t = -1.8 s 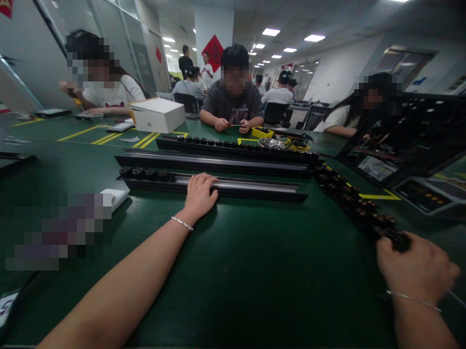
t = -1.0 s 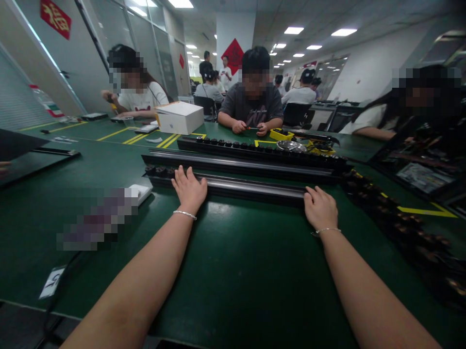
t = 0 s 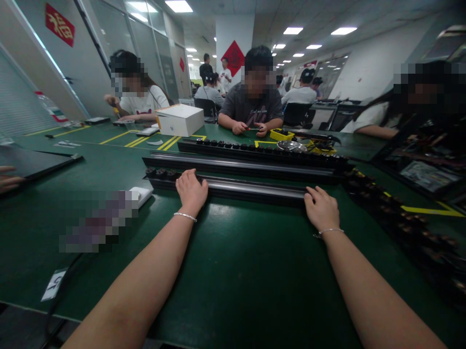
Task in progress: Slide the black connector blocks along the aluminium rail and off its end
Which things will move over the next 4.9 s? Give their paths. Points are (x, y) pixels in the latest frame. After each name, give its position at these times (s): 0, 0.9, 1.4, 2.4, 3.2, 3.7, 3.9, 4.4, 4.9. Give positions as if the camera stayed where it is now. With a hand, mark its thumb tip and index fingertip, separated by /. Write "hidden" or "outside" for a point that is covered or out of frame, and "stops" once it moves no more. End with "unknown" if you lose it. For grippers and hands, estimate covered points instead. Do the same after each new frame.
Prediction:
black connector block: hidden (200, 179) (202, 180) (207, 180) (210, 180) (212, 180) (213, 180) (216, 181) (218, 182)
left hand: (203, 181)/(194, 170) (204, 180)/(197, 172) (203, 181)/(201, 173) (209, 181)/(208, 174) (214, 182)/(211, 174) (214, 182)/(212, 174) (215, 182)/(213, 174) (218, 182)/(216, 175) (217, 181)/(212, 179)

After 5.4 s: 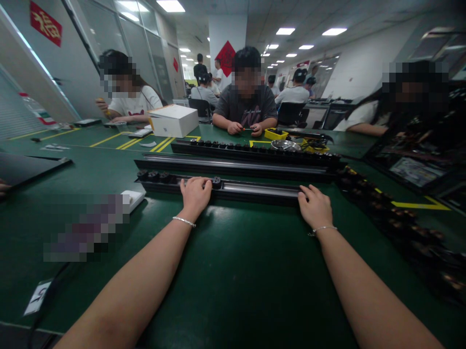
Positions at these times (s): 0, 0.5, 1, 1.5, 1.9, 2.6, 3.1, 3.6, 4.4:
black connector block: (216, 183) (219, 183) (222, 183) (224, 183) (224, 183) (224, 183) (226, 184) stops
left hand: (209, 181)/(212, 182) (209, 181)/(214, 183) (211, 183)/(217, 186) (213, 184)/(218, 186) (213, 186)/(216, 186) (215, 186)/(219, 186) (216, 187)/(220, 186) stops
right hand: (301, 192)/(300, 187) (301, 192)/(300, 187) (301, 193)/(300, 187) (301, 192)/(300, 187) (301, 192)/(301, 187) (301, 192)/(301, 188) (301, 192)/(300, 187) (298, 193)/(298, 186) (236, 195)/(230, 184)

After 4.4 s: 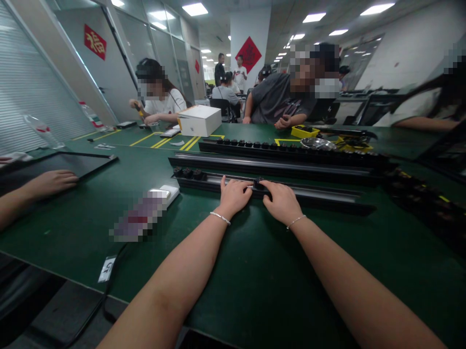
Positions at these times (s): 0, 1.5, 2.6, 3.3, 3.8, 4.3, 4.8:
black connector block: (259, 185) (265, 182) (274, 183) (280, 184) (284, 185) (289, 186) (297, 186)
right hand: (267, 195)/(260, 184) (261, 184)/(263, 182) (270, 184)/(270, 182) (276, 186)/(276, 182) (279, 186)/(280, 183) (284, 186)/(285, 185) (292, 187)/(293, 186)

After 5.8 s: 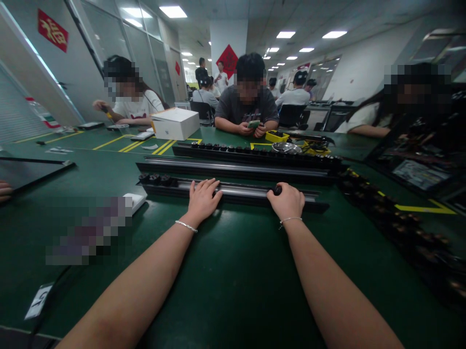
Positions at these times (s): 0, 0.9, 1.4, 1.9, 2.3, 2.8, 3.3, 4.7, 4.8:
black connector block: (278, 190) (283, 190) (284, 191) (290, 191) (296, 192) (297, 193) (306, 193) (313, 191) (315, 192)
left hand: (220, 191)/(220, 182) (220, 192)/(220, 184) (220, 192)/(220, 185) (220, 192)/(218, 196) stops
right hand: (272, 192)/(276, 188) (278, 192)/(281, 185) (280, 193)/(283, 184) (283, 192)/(289, 184) (288, 193)/(294, 185) (291, 193)/(296, 186) (299, 193)/(302, 187) (305, 194)/(312, 183) (307, 194)/(312, 184)

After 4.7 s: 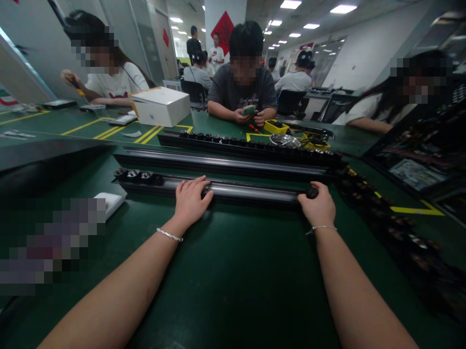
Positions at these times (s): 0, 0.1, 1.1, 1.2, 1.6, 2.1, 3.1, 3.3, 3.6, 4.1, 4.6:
black connector block: (312, 192) (313, 193) (324, 195) (325, 195) (332, 197) (364, 197) (435, 262) (461, 285) hidden hidden hidden
right hand: (303, 195)/(310, 183) (305, 195)/(311, 183) (313, 196)/(318, 186) (314, 196)/(320, 186) (320, 197)/(326, 191) (353, 194)/(362, 188) unknown

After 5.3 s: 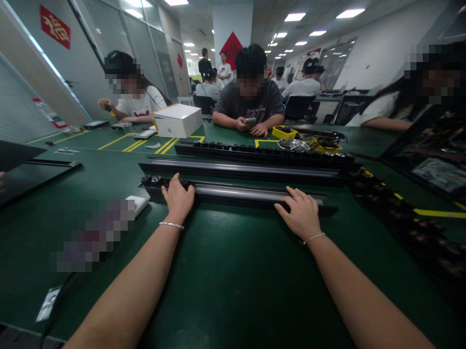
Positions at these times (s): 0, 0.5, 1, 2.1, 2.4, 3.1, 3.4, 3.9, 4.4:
black connector block: (185, 184) (187, 183) (193, 184) (199, 185) (202, 185) (208, 187) (210, 187) stops
left hand: (189, 185)/(178, 174) (192, 185)/(181, 174) (197, 186)/(190, 175) (204, 186)/(201, 179) (206, 187)/(204, 180) (212, 188)/(210, 181) (213, 189)/(212, 182) (214, 188)/(213, 182) (205, 184)/(207, 189)

